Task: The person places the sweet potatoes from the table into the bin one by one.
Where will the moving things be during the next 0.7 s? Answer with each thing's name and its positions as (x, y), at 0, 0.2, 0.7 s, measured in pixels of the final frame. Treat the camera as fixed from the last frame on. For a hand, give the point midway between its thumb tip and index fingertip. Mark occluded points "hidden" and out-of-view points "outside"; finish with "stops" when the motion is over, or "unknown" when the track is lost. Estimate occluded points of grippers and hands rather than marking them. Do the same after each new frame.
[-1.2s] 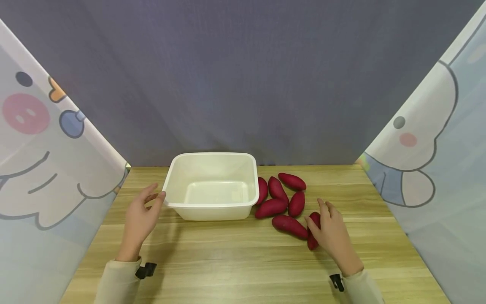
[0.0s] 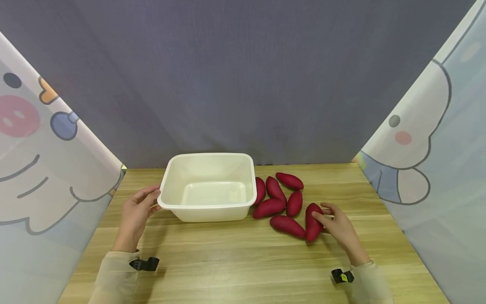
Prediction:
red sweet potato: (313, 223) (310, 213) (283, 178)
right hand: (319, 211) (316, 201) (289, 166)

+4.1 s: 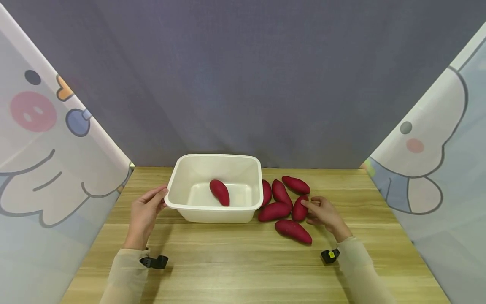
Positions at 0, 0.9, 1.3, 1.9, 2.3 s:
red sweet potato: (300, 209) (302, 209) (301, 206) (288, 179) (257, 157)
right hand: (310, 203) (308, 204) (309, 201) (295, 173) (264, 151)

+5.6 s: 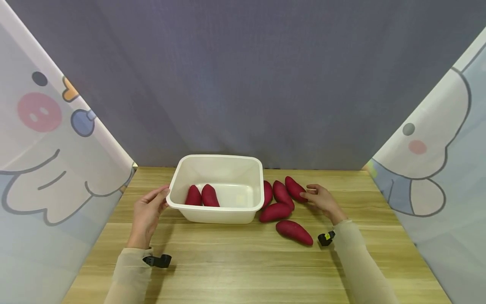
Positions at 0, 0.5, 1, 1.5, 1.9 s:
red sweet potato: (296, 189) (297, 189) (296, 188) (289, 171) (271, 152)
right hand: (305, 192) (303, 194) (304, 192) (299, 174) (282, 156)

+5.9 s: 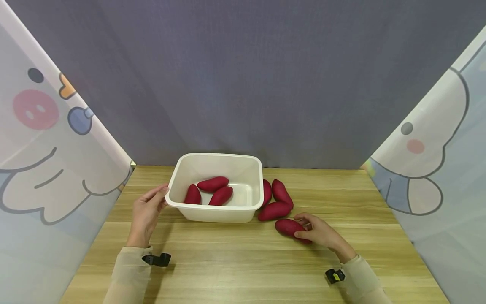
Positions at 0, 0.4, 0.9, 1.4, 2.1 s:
red sweet potato: (293, 230) (292, 229) (289, 213) (275, 179) (225, 147)
right hand: (296, 230) (296, 228) (295, 212) (281, 176) (228, 145)

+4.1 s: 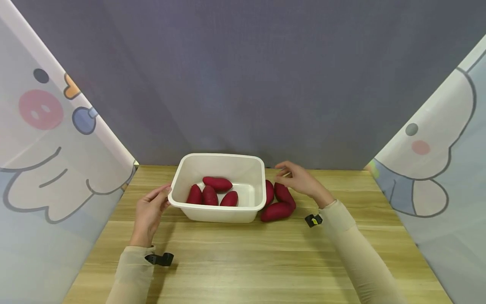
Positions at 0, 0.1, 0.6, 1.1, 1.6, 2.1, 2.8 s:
red sweet potato: (284, 195) (284, 195) (284, 193) (283, 193) (287, 192) (286, 179) (256, 147)

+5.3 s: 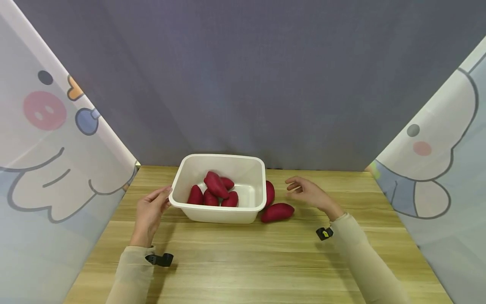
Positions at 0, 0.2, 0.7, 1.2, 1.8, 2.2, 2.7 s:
red sweet potato: (278, 212) (278, 212) (278, 213) (280, 211) (288, 193) (283, 169) (239, 150)

